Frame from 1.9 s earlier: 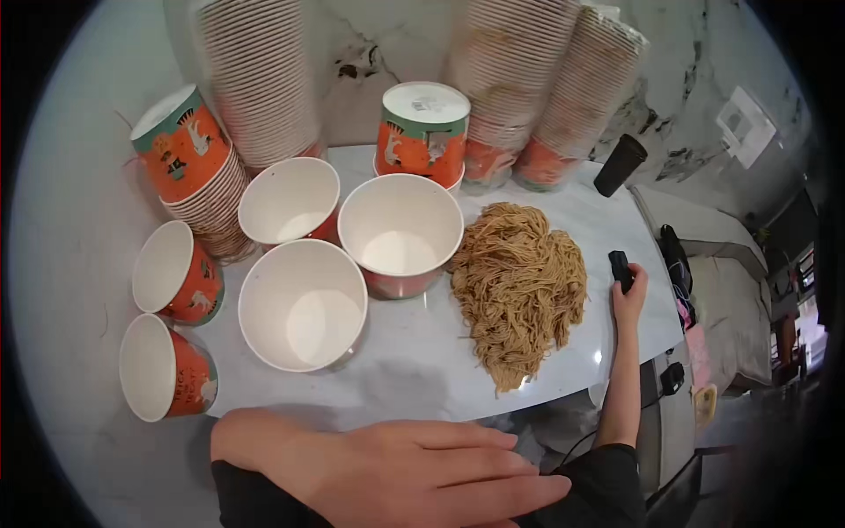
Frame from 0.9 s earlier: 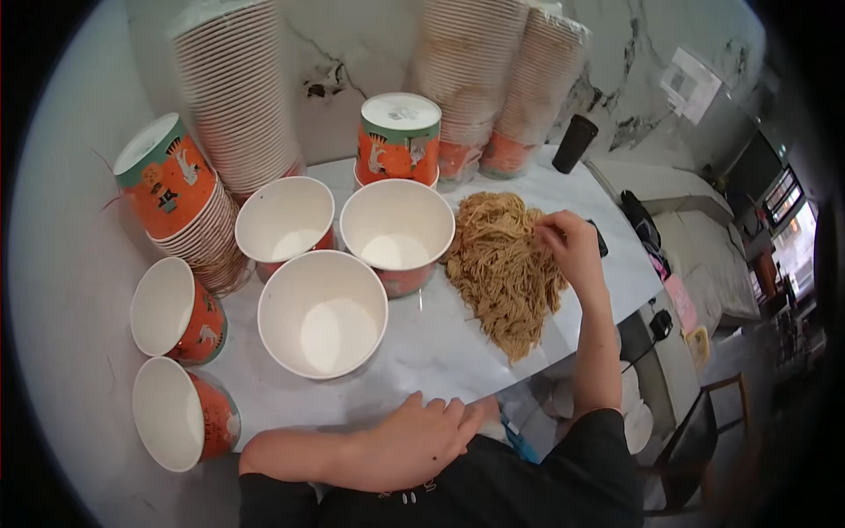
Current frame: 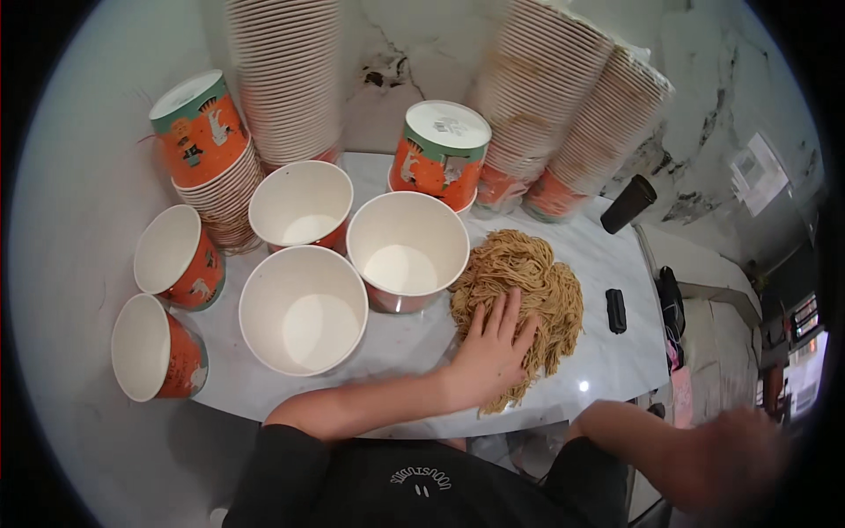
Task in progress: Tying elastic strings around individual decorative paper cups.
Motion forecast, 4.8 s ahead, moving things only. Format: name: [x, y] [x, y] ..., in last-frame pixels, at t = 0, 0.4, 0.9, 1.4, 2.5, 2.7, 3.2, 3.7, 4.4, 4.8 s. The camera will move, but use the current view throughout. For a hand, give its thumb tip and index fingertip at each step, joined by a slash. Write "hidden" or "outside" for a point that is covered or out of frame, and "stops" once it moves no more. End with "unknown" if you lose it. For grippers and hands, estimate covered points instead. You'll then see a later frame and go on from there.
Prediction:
orange decorated paper cup: [304, 312] [304, 312] [304, 312] [304, 312] [326, 342] [329, 343] [305, 314] [301, 320] [299, 318] [306, 319]
tan elastic string: hidden [447, 383] [387, 408] [377, 413] [349, 367] [331, 353] [308, 343] [312, 341] [311, 331] [318, 327]
left hand: [519, 372]/[531, 315] [418, 403]/[426, 363] [380, 419]/[383, 401] [358, 424]/[362, 405] [307, 394]/[309, 325] [297, 395]/[301, 313] [297, 381]/[300, 308] [300, 362]/[303, 309] [312, 342]/[313, 327] [299, 328]/[290, 323]
right hand: [736, 401]/[745, 381] [435, 391]/[434, 385] [396, 410]/[394, 405] [381, 419]/[380, 409] [358, 371]/[354, 361] [342, 357]/[337, 344] [326, 364]/[310, 340] [327, 360]/[318, 340] [322, 345]/[314, 322] [330, 337]/[326, 316]

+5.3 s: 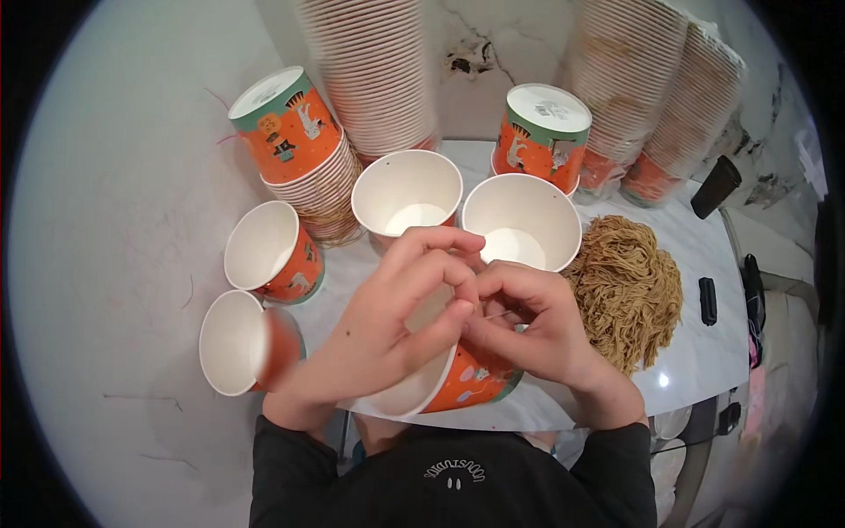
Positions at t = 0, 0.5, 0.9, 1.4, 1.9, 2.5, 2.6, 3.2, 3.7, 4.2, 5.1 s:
orange decorated paper cup: [436, 363] [421, 362] [428, 375] [444, 354] [449, 348] [441, 341] [440, 341] [437, 342] [449, 353] [451, 331] [459, 368]
tan elastic string: [470, 314] [411, 290] [435, 299] [442, 298] [449, 288] [457, 263] [457, 266] [436, 258] [448, 261] [442, 249] [452, 273]
left hand: [463, 315]/[464, 299] [424, 305]/[419, 284] [436, 307]/[449, 301] [446, 310]/[457, 296] [439, 308]/[455, 287] [441, 285]/[454, 269] [447, 278]/[453, 268] [438, 263]/[445, 267] [439, 267]/[449, 264] [442, 259]/[431, 238] [441, 272]/[440, 251]
right hand: [462, 328]/[464, 310] [419, 286]/[412, 277] [449, 305]/[438, 288] [460, 308]/[445, 293] [461, 285]/[451, 264] [481, 254]/[479, 241] [475, 252]/[473, 238] [476, 257]/[450, 234] [466, 240]/[460, 229] [458, 248]/[447, 235] [472, 244]/[457, 231]

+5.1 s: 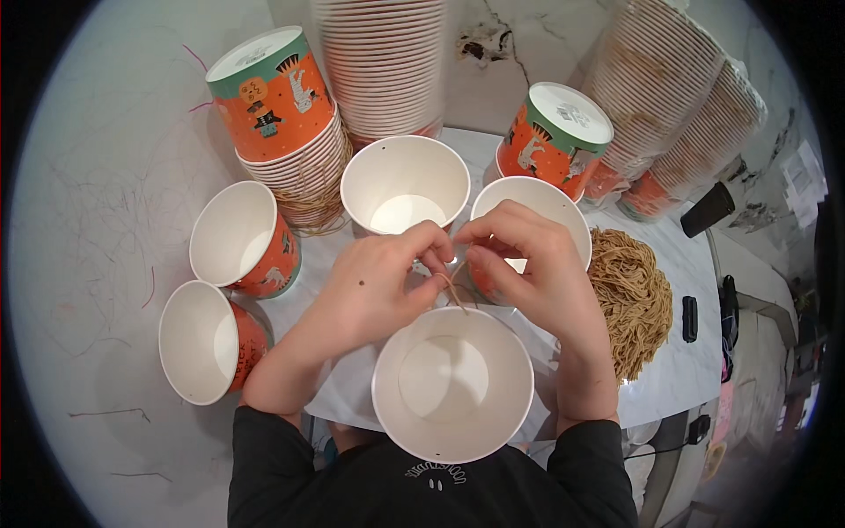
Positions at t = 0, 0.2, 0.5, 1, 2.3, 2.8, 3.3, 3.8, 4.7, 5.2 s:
orange decorated paper cup: [453, 383] [451, 383] [444, 381] [440, 361] [455, 364] [461, 368] [468, 371] [459, 358] [457, 343] [454, 343]
tan elastic string: [454, 284] [455, 285] [447, 281] [450, 254] [453, 253] [444, 264] [447, 269] [452, 265] [457, 245] [456, 246]
left hand: [440, 280]/[440, 256] [438, 273]/[437, 248] [425, 272]/[433, 267] [427, 245]/[444, 234] [446, 241]/[449, 230] [435, 247]/[434, 243] [433, 251]/[435, 262] [434, 247]/[451, 258] [436, 234]/[449, 240] [441, 234]/[449, 245]
right hand: [481, 255]/[467, 238] [483, 254]/[470, 237] [471, 252]/[460, 241] [461, 236]/[459, 226] [458, 237]/[451, 214] [457, 246]/[458, 225] [455, 257]/[459, 235] [468, 278]/[471, 253] [469, 247]/[464, 232] [460, 247]/[465, 238]

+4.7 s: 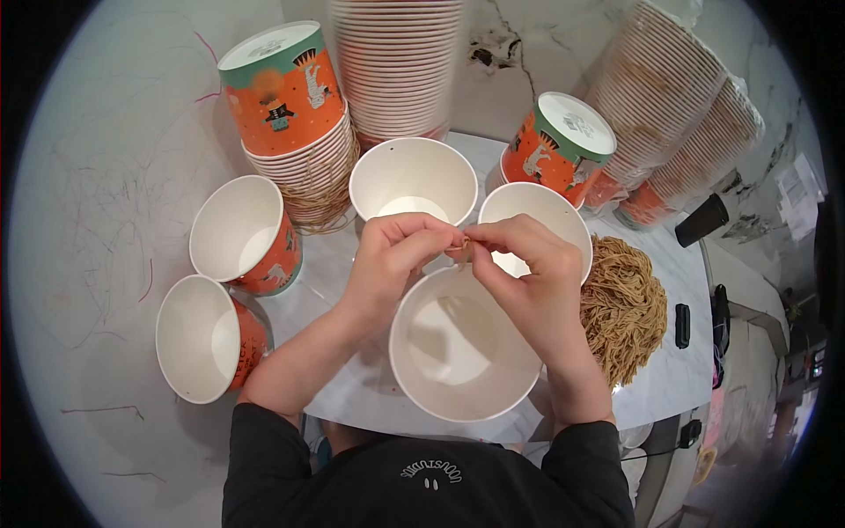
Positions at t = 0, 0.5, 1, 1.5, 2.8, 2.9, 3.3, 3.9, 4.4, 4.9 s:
tan elastic string: [467, 247] [465, 248] [464, 252] [459, 253] [447, 252] [447, 249] [439, 242] [448, 261] [449, 253] [448, 252]
left hand: [447, 236]/[459, 242] [452, 235]/[458, 247] [452, 251]/[456, 245] [453, 245]/[457, 249] [446, 236]/[448, 238] [441, 233]/[444, 235] [447, 251]/[451, 241] [439, 253]/[440, 241] [436, 242]/[438, 235] [438, 240]/[437, 223]
right hand: [479, 250]/[476, 234] [470, 250]/[475, 240] [468, 255]/[468, 245] [463, 255]/[465, 246] [450, 261]/[455, 256] [453, 262]/[458, 258] [455, 260]/[457, 255] [459, 269]/[460, 262] [460, 272]/[463, 266] [464, 274]/[469, 269]

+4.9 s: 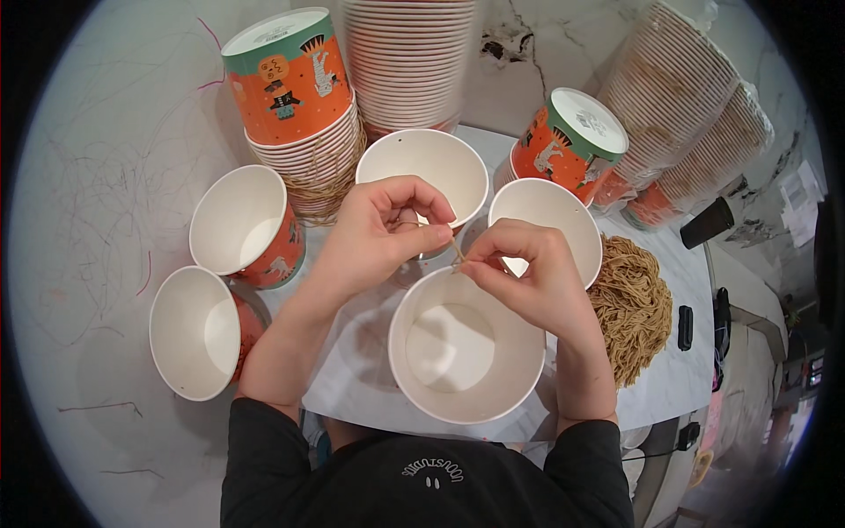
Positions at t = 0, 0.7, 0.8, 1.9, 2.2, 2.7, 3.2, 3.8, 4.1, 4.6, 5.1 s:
tan elastic string: [457, 248] [460, 237] [459, 237] [454, 233] [452, 255] [442, 259] [423, 237] [477, 279] [494, 256] [465, 301] [492, 302]
left hand: [447, 235]/[446, 218] [452, 219]/[445, 206] [452, 219]/[441, 204] [431, 200]/[404, 176] [435, 234]/[416, 198] [407, 231]/[374, 215] [327, 213]/[288, 201] [452, 293]/[458, 240] [410, 328]/[419, 308] [465, 315]/[466, 293] [454, 307]/[452, 290]
right hand: [473, 271]/[478, 265] [464, 251]/[468, 247] [464, 251]/[468, 248] [479, 255]/[482, 252] [462, 265]/[461, 249] [454, 276]/[451, 265] [471, 267]/[466, 243] [503, 273]/[496, 264] [565, 214]/[567, 211] [486, 294]/[468, 248] [489, 318]/[486, 300]

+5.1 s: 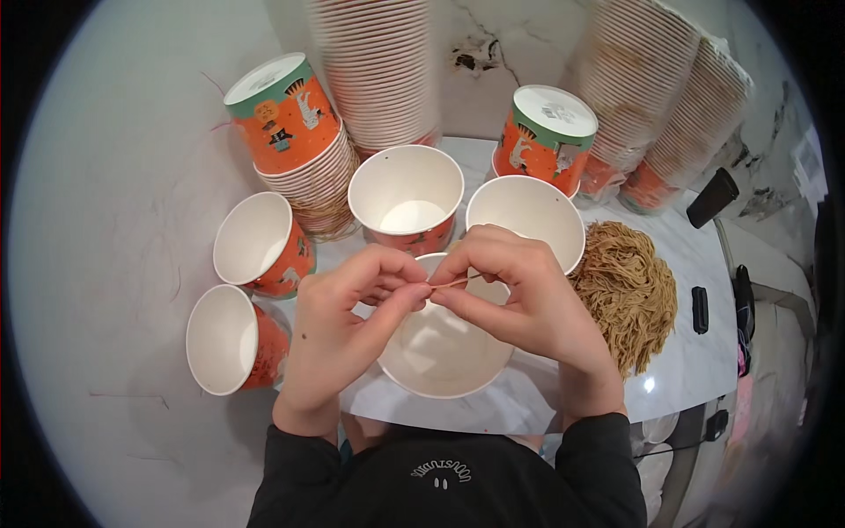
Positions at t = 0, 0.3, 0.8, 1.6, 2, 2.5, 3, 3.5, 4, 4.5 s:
orange decorated paper cup: [445, 327] [445, 327] [435, 310] [461, 317] [461, 312] [457, 311] [453, 307] [435, 291] [441, 319] [470, 355]
tan elastic string: [452, 282] [446, 285] [541, 245] hidden hidden [464, 264] [458, 269] [483, 249] [456, 272] [439, 306]
left hand: [420, 289]/[417, 274] [423, 298]/[421, 274] [424, 377]/[447, 353] [435, 268]/[463, 240] [433, 255]/[465, 240] [439, 269]/[465, 249] [439, 267]/[460, 254] [437, 274]/[447, 273] [441, 270]/[445, 265] [430, 270]/[437, 268]
right hand: [448, 295]/[446, 281] [459, 295]/[451, 282] [668, 310]/[688, 279] [491, 273]/[493, 253] [488, 274]/[485, 251] [483, 284]/[477, 260] [480, 286]/[471, 262] [515, 264]/[502, 248] [456, 283]/[458, 257] [455, 314]/[457, 308]

